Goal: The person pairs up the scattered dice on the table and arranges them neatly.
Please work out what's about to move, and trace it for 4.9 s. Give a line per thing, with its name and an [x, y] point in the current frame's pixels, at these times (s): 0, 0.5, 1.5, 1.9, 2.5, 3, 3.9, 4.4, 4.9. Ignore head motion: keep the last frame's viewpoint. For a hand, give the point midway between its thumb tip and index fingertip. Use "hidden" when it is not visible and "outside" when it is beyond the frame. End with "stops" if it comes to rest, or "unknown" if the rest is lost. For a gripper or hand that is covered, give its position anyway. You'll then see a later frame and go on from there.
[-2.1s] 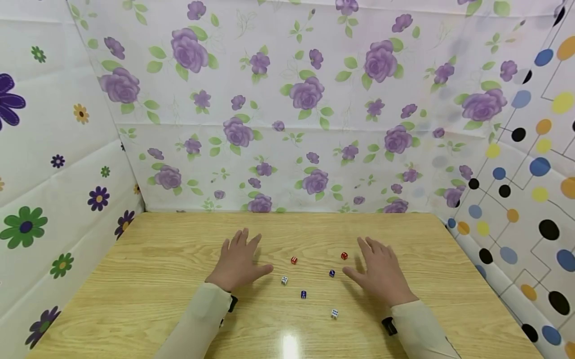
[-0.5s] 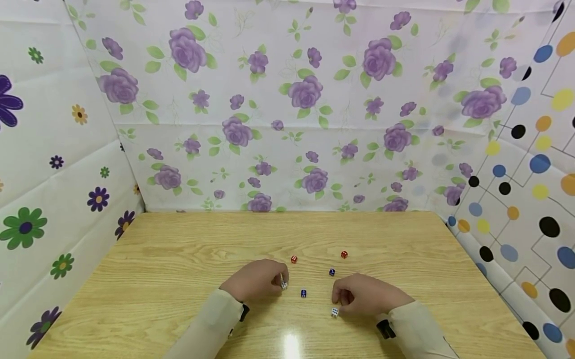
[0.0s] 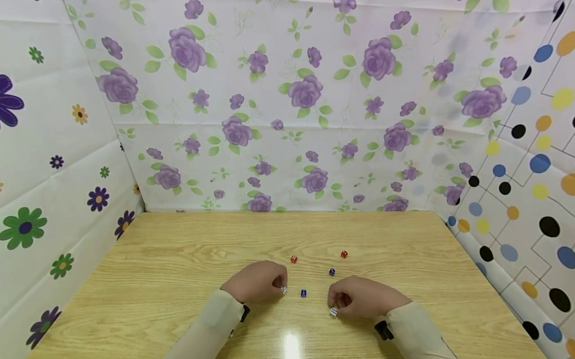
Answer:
white die: [284, 290] [285, 293] [288, 305] [288, 304] [291, 309] [297, 316] [299, 317] [304, 322] [307, 326]
white die: [333, 312] [333, 312] [332, 314] [331, 314] [332, 315] [330, 318] [330, 319] [328, 321] [324, 325]
left hand: [281, 287] [281, 292] [284, 303] [283, 302] [285, 306] [290, 314] [292, 314] [296, 320] [300, 323]
right hand: [330, 306] [328, 309] [329, 310] [329, 310] [330, 311] [327, 313] [329, 315] [326, 316] [322, 320]

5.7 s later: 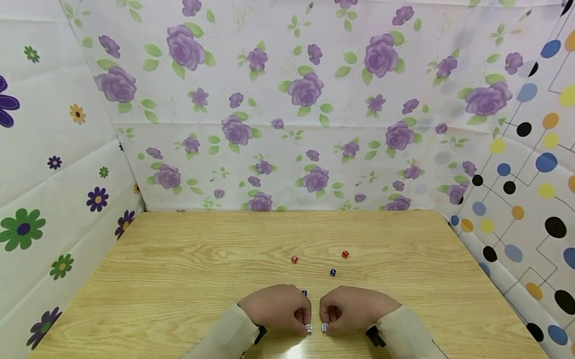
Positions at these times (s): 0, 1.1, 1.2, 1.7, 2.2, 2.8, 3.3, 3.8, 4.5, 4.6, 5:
left hand: [301, 326] [304, 328] [305, 329] [305, 331] [306, 332] [306, 332] [301, 324] [296, 284] [288, 281] stops
right hand: [323, 323] [320, 326] [320, 327] [319, 331] [319, 331] [319, 331] [321, 328] [325, 287] [333, 271] stops

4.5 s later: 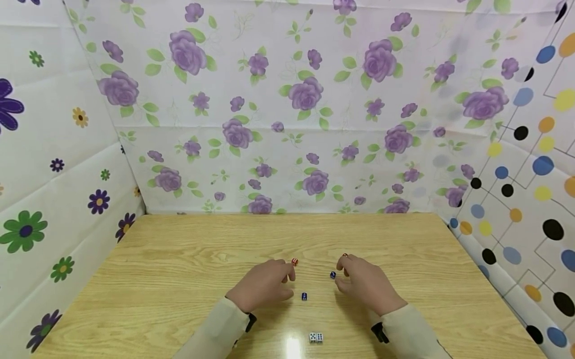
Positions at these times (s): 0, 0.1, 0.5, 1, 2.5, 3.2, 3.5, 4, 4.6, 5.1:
left hand: [289, 283] [289, 284] [289, 285] [288, 286] [299, 293] [301, 291] [302, 293] [299, 291] stops
right hand: [333, 273] [333, 273] [335, 273] [335, 274] [330, 274] [328, 275] [329, 275] [328, 277] [326, 279] [323, 281]

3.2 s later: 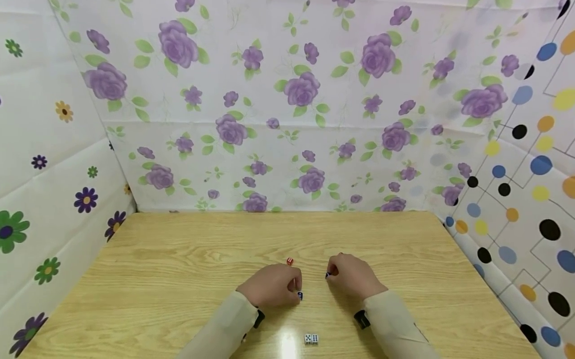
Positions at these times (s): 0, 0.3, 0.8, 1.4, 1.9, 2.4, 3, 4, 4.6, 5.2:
blue die: [328, 275] [328, 277] [328, 277] [326, 280] [322, 282] [322, 283] [319, 285] [314, 289] stops
right hand: [324, 275] [324, 275] [324, 277] [322, 279] [318, 281] [320, 281] [318, 283] [313, 287] stops

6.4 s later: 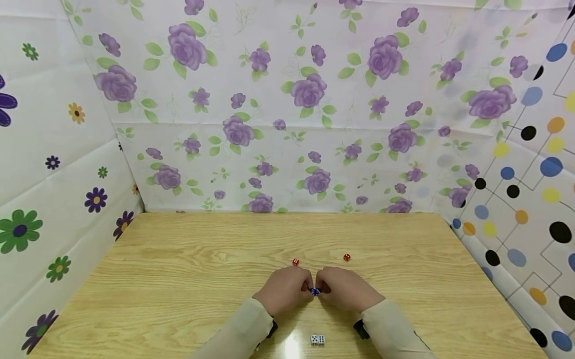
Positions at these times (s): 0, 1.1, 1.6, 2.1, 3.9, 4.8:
red die: [347, 257] [347, 257] [347, 257] [347, 257] [340, 268] [326, 263]
left hand: [308, 291] [292, 268] [287, 262] [291, 259] [293, 265] [301, 265]
right hand: [315, 291] [326, 273] [339, 260] [342, 254] [335, 270] [322, 264]

